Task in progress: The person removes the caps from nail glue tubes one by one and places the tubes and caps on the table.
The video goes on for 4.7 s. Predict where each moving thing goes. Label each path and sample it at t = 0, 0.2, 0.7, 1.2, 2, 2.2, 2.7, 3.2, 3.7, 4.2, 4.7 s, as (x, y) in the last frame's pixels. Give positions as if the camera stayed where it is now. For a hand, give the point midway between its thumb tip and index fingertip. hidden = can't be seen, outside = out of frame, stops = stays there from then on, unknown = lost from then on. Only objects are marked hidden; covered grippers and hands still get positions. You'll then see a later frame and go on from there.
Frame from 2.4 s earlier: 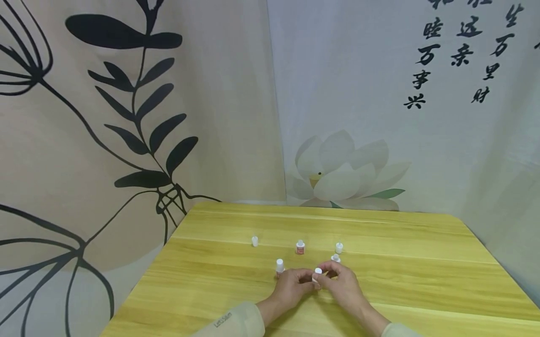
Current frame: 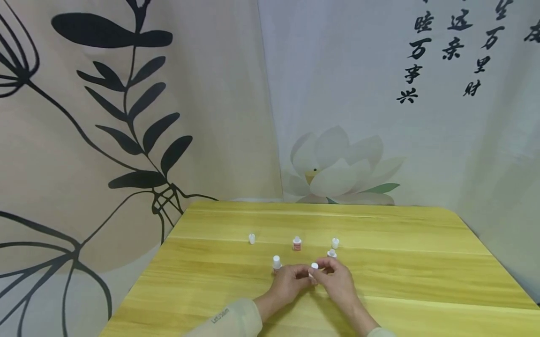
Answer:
white nail glue cap with brush: (315, 268) (315, 267) (315, 267) (314, 268) (315, 267) (315, 267) (316, 262) (319, 261) (321, 260) stops
right hand: (306, 267) (306, 267) (306, 267) (306, 267) (305, 266) (306, 266) (307, 262) (310, 259) (313, 258) (314, 256) (317, 255)

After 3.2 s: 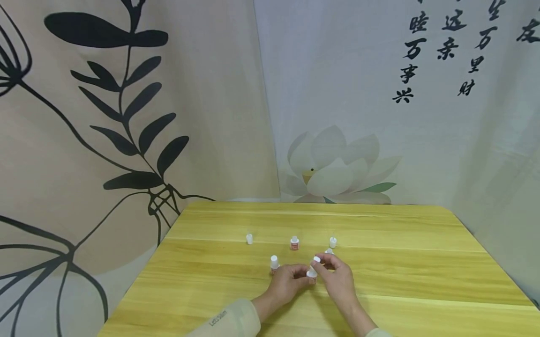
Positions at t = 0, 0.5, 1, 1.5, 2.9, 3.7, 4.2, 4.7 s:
white nail glue cap with brush: (316, 260) (318, 259) (320, 258) (322, 257) (328, 256) (333, 257) stops
right hand: (308, 259) (311, 258) (312, 256) (314, 255) (320, 254) (325, 253) stops

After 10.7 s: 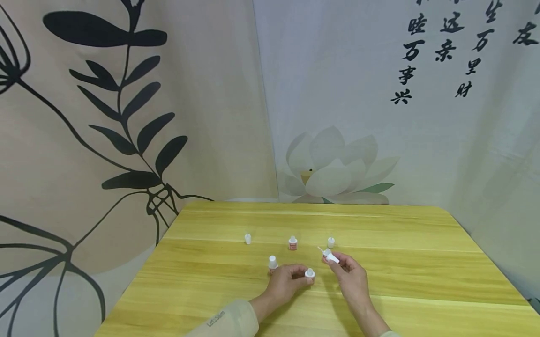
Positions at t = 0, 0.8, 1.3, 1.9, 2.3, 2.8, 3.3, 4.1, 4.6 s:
white nail glue cap with brush: (333, 258) (336, 258) (337, 258) (336, 258) (336, 258) (336, 260) (336, 265) (334, 275) (332, 276)
right hand: (324, 256) (328, 255) (329, 254) (328, 255) (327, 255) (327, 259) (329, 267) (326, 277) (325, 279)

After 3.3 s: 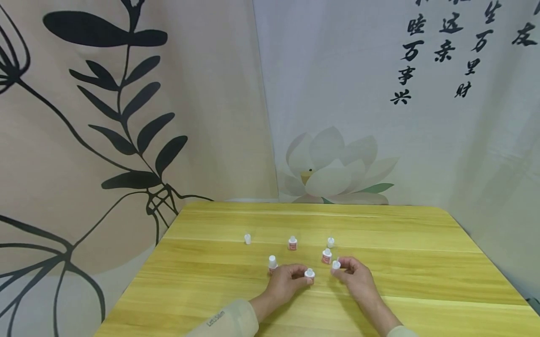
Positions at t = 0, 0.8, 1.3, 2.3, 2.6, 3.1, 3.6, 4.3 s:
white nail glue cap with brush: (336, 265) (333, 274) stops
left hand: (308, 278) (307, 278) (308, 278) (305, 278) (303, 278) (296, 251) (272, 226) (263, 233)
right hand: (328, 267) (326, 277) (325, 279) (327, 275) (329, 270) (332, 242) (310, 238) (276, 253)

